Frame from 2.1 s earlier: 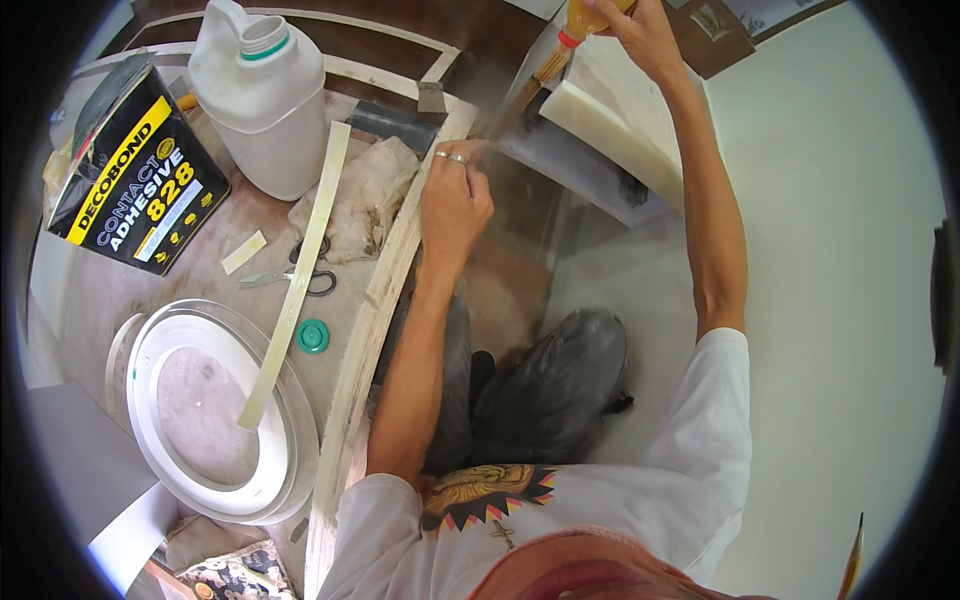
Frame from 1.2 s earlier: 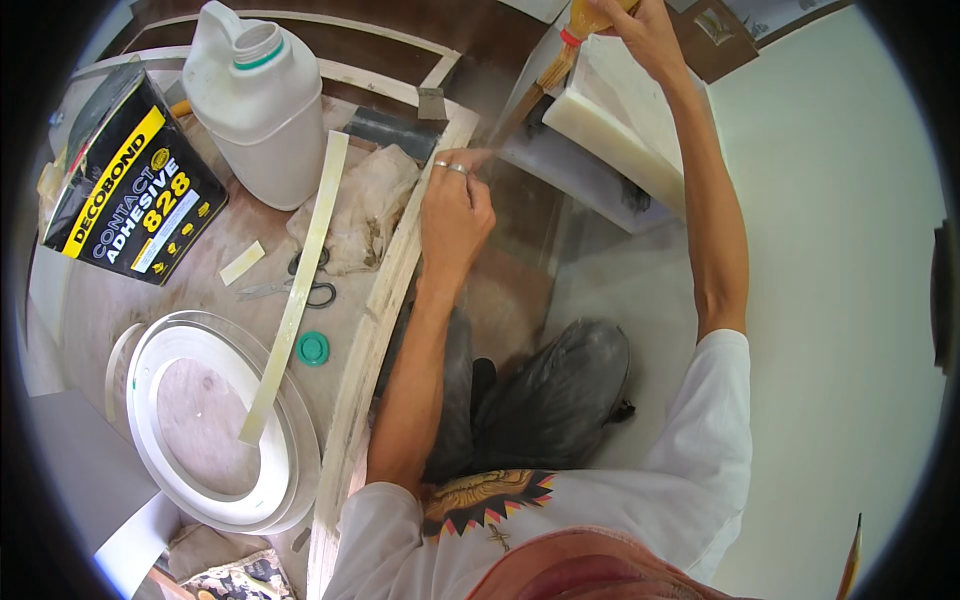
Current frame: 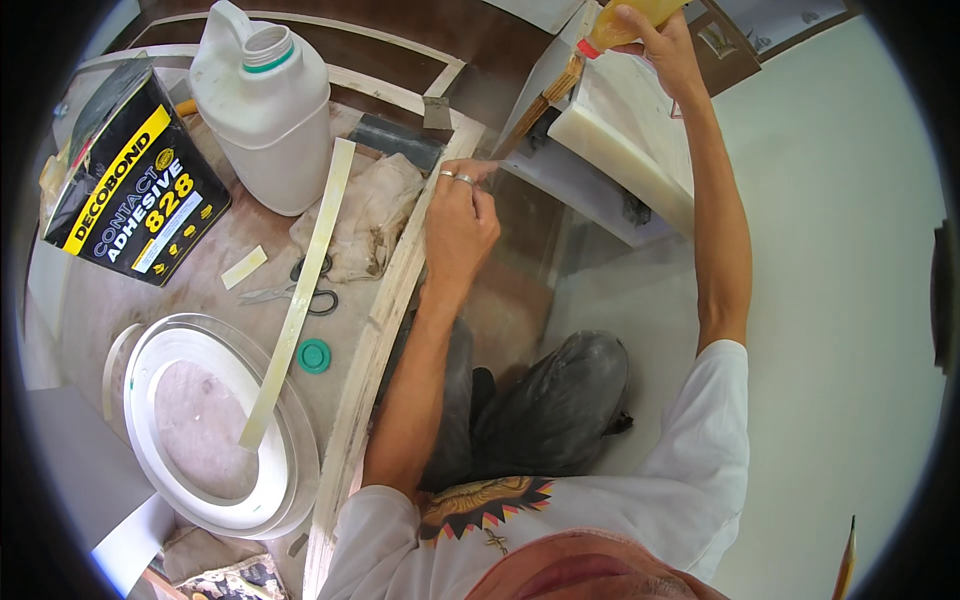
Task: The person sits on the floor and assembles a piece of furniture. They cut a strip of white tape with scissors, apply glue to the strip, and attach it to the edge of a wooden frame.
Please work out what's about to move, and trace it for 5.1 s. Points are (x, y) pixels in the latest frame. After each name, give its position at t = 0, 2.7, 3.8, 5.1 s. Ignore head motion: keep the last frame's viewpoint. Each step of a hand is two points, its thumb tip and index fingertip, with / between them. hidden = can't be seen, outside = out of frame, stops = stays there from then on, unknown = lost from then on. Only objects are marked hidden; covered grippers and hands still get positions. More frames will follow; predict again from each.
yellow glue squeeze bottle with red cap: (630, 18) hidden (677, 32) (616, 8)
white plastic jug with green neck ring: (266, 112) (295, 91) (287, 103) (287, 103)
left hand: (473, 191)/(488, 168) (294, 21)/outside (515, 49)/outside (492, 250)/(494, 242)

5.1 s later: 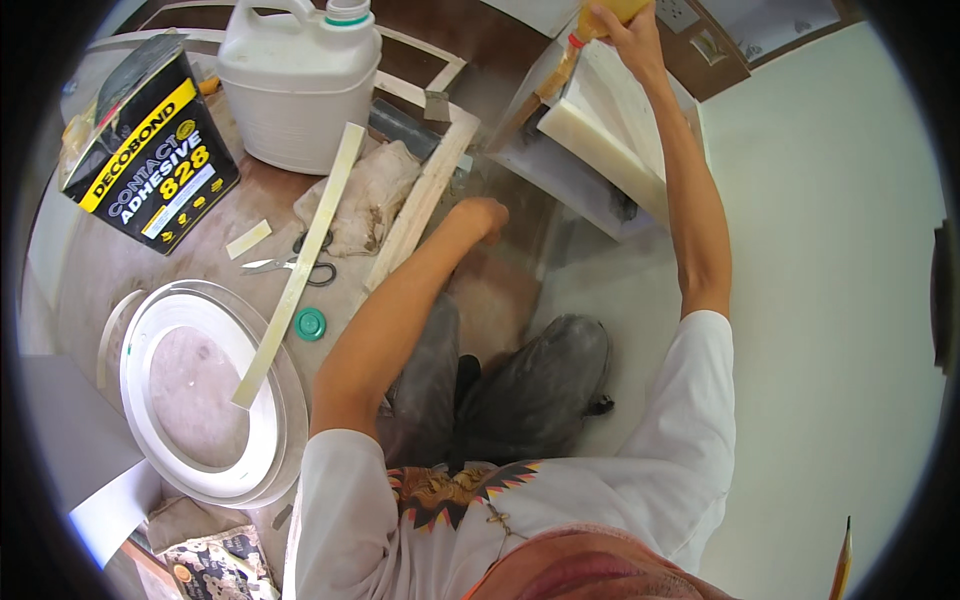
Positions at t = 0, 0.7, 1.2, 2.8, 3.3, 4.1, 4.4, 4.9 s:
yellow glue squeeze bottle with red cap: (606, 15) (622, 10) (622, 11) (590, 28) (620, 1) (633, 0) outside outside
left hand: (481, 239)/(483, 232) (478, 241)/(481, 232) (472, 241)/(476, 233) (495, 241)/(501, 233) (499, 237)/(498, 233) (512, 243)/(512, 238) stops

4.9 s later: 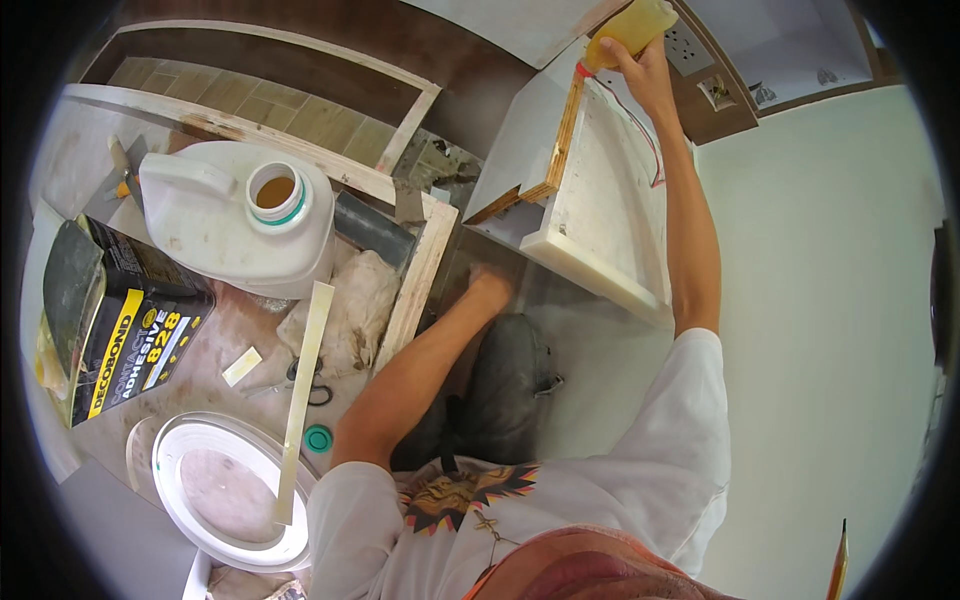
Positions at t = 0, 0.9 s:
right hand: (606, 42)/(624, 25) (623, 33)/(633, 22)

